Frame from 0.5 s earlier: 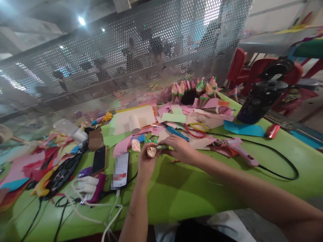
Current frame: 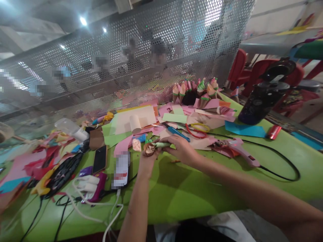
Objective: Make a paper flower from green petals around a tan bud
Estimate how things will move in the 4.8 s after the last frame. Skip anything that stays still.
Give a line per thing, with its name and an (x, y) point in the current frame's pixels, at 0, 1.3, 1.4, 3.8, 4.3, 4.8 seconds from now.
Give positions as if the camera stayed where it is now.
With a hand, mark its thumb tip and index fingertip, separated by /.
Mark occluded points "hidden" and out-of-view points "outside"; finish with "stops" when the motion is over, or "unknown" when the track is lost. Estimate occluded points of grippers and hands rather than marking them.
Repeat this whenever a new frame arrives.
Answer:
tan paper bud cone: (149, 150) (145, 149) (146, 149) (160, 154) (159, 154) (160, 158)
light green folded paper petals: (161, 145) (156, 141) (155, 141) (162, 147) stops
left hand: (163, 148)/(158, 144) (158, 145)/(152, 145) (158, 145)/(153, 144) (171, 154)/(163, 146) (168, 155)/(162, 147) (156, 145)/(163, 147)
right hand: (163, 149)/(159, 143) (163, 149)/(158, 142) (163, 150)/(157, 143) (162, 153)/(163, 147) (161, 152)/(163, 149) (162, 153)/(162, 150)

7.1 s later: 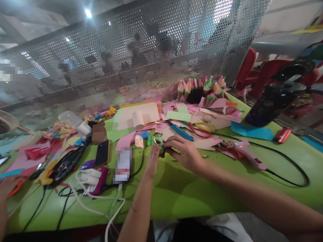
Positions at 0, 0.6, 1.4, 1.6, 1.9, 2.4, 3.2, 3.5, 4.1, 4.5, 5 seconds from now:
tan paper bud cone: (163, 153) (161, 152) hidden hidden hidden hidden hidden (164, 161) stops
light green folded paper petals: (158, 142) (156, 144) (158, 153) (160, 154) (162, 156) (164, 154) (162, 145) stops
right hand: (166, 149)/(162, 151) (166, 151)/(160, 149) (165, 156)/(161, 155) (165, 154)/(160, 151) (165, 158)/(159, 152) (165, 151)/(166, 148) (163, 153)/(165, 157) (165, 154)/(165, 156) (163, 156)/(164, 159) (163, 157)/(165, 158) (166, 153)/(163, 154)

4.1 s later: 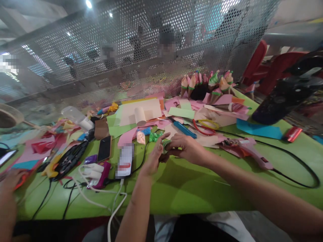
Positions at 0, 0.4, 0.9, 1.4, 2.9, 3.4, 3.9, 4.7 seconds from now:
right hand: (165, 153)/(165, 156) (165, 153)/(166, 154) (168, 150)/(165, 151) (168, 152)/(166, 152) (170, 147)/(165, 151) (170, 145)/(171, 144) (167, 149)/(164, 149) (167, 152)/(163, 153)

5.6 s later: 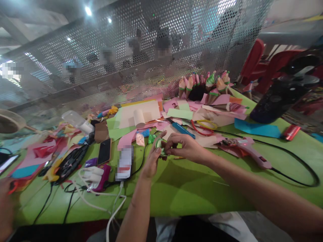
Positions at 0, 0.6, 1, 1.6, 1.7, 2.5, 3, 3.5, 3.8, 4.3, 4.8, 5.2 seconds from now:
light green folded paper petals: (160, 147) (162, 148) (163, 147) (168, 153) (168, 152) (169, 154) (170, 154) (171, 154) (172, 155) stops
right hand: (165, 152)/(167, 153) (166, 150)/(164, 149) (168, 147)/(166, 150) (168, 148)/(165, 144) (170, 149)/(166, 141) (169, 152)/(165, 149) (176, 148)/(166, 151) (180, 149)/(168, 149) stops

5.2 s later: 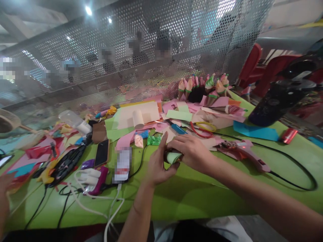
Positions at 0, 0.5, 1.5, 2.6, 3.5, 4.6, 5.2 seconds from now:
right hand: (179, 150)/(168, 152) (177, 150)/(168, 154) (178, 150)/(170, 154) (179, 151)/(174, 154) (178, 151)/(170, 153) (178, 151)/(174, 155) (175, 148)/(174, 147)

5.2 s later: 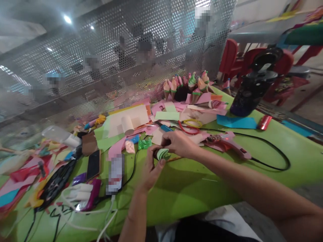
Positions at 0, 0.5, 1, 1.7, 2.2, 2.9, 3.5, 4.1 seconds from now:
light green folded paper petals: (163, 155) (157, 153) (151, 151) (148, 152) (144, 151) (146, 149) (151, 154) (157, 155)
left hand: (163, 159)/(161, 149) (156, 157)/(156, 150) (146, 156)/(145, 147) (152, 155)/(150, 145) (149, 152)/(148, 146) (152, 152)/(151, 147) (155, 153)/(153, 148) (161, 159)/(151, 144)
right hand: (164, 150)/(163, 149) (157, 153)/(159, 148) (156, 151)/(156, 149) (155, 150)/(154, 151) (156, 152)/(150, 149) (158, 146)/(155, 149) (152, 147)/(160, 152) (159, 147)/(156, 148)

